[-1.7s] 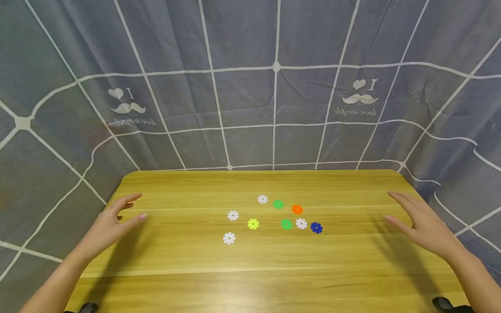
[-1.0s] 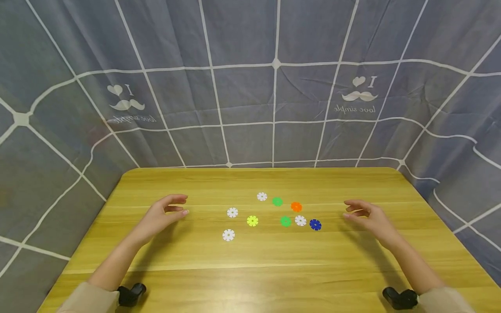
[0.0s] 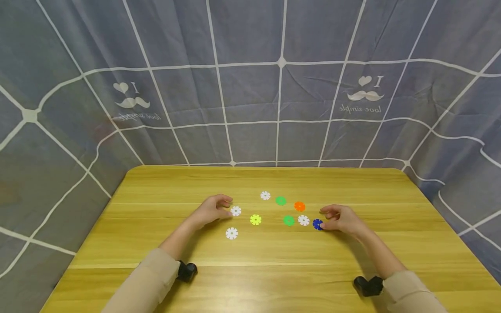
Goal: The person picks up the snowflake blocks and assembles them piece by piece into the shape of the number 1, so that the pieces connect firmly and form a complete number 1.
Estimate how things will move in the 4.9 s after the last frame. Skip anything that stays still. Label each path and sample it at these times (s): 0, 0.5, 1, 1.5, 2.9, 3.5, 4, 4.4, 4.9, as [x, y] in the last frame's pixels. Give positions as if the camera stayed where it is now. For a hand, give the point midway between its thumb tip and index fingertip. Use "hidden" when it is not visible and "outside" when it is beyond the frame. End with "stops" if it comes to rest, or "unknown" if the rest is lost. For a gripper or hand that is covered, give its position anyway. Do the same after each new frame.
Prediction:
white snowflake block: [236, 210] [236, 211] [235, 212] [234, 212] [245, 218] [259, 229] [265, 236] stops
blue snowflake block: [318, 224] [317, 223] [317, 223] [320, 223] [298, 222] [284, 227] [280, 229] [277, 227] [273, 223]
left hand: [230, 207] [235, 212] [235, 215] [234, 214] [244, 218] [258, 228] [263, 234] [265, 237] [271, 236]
right hand: [318, 220] [314, 223] [315, 225] [317, 224] [297, 221] [283, 226] [278, 227] [275, 226] [270, 223]

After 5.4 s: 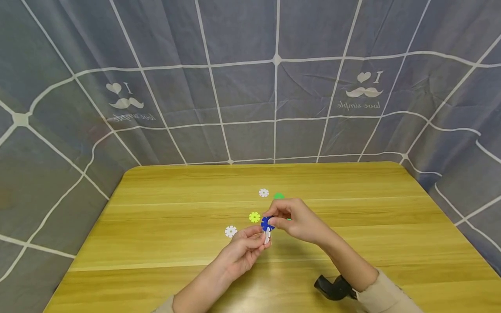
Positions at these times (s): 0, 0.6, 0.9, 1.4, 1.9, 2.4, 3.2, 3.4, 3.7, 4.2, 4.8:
white snowflake block: [268, 235] [267, 234] [264, 235] [260, 238] [257, 239] [232, 234] [222, 233] [223, 233] [223, 232] [226, 233] [235, 236]
blue snowflake block: [268, 223] [267, 223] [266, 223] [262, 227] [259, 229] [233, 223] [223, 223] [224, 223] [224, 223] [226, 222] [237, 226]
white snowflake block: [230, 231] [230, 231] [230, 231] [230, 231] [230, 231] [230, 231] [230, 231] [232, 230] [233, 231] [238, 237] [251, 228]
left hand: [267, 234] [266, 234] [262, 231] [261, 230] [257, 232] [233, 226] [221, 226] [222, 226] [221, 226] [224, 225] [235, 228]
right hand: [264, 223] [263, 221] [263, 219] [259, 224] [256, 224] [252, 222] [226, 233] [227, 234] [228, 236] [234, 235] [247, 227]

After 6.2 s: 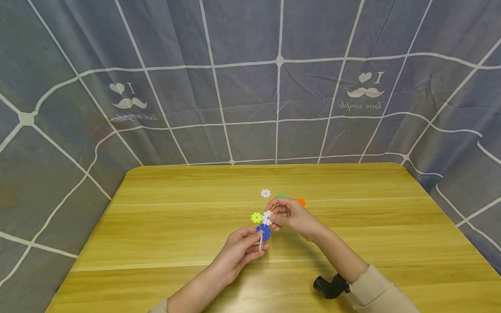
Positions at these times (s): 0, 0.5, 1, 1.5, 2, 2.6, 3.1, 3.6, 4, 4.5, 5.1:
white snowflake block: [261, 243] [260, 241] [258, 240] [258, 242] [260, 247] [263, 253] stops
blue snowflake block: [263, 232] [263, 230] [260, 228] [260, 231] [263, 234] [265, 241] [265, 243] stops
white snowflake block: [268, 218] [263, 217] [261, 216] [260, 219] [264, 224] [264, 229] stops
right hand: [266, 216] [260, 213] [256, 214] [255, 217] [262, 220] [261, 225] [260, 228] [263, 222] [278, 215] [300, 211] [301, 216]

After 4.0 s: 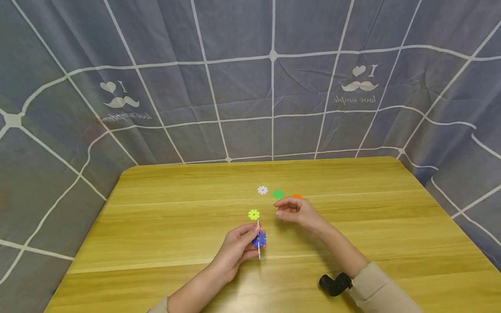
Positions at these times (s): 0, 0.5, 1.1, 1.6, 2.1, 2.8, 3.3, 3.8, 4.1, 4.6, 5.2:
white snowflake block: [258, 227] [257, 226] [258, 228] [260, 230] [262, 231] stops
white snowflake block: [301, 211] [301, 211] [300, 212] [302, 212] [300, 213] [283, 212] [270, 218] [267, 220] stops
right hand: [274, 211] [297, 206] [298, 211] [299, 213] [298, 209] [281, 211] [268, 217] [265, 218] stops

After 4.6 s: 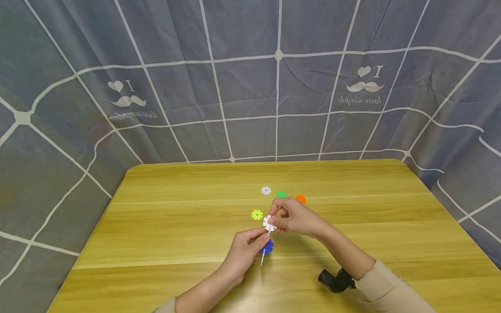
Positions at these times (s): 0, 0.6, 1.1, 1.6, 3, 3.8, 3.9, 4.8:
right hand: [268, 222] [267, 220] [265, 220] [264, 221] [294, 217] [288, 213] [287, 214] [286, 218]

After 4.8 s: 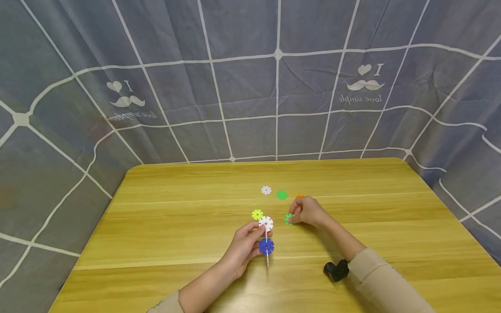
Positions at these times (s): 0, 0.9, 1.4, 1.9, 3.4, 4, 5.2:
white snowflake block: [268, 258] [268, 259] [268, 260] [266, 261] [262, 264] [261, 264] [264, 272]
blue snowflake block: [267, 246] [267, 248] [267, 247] [266, 248] [263, 251] [262, 250] [265, 258]
white snowflake block: [266, 236] [267, 236] [267, 237] [266, 237] [263, 239] [264, 239] [264, 247]
white snowflake block: [266, 223] [266, 225] [267, 225] [267, 226] [265, 229] [265, 229] [266, 235]
green snowflake block: [289, 218] [279, 215] [273, 211] [270, 213] [265, 218] [266, 218] [264, 222]
right hand: [287, 218] [275, 211] [272, 209] [268, 212] [262, 217] [265, 214] [261, 221]

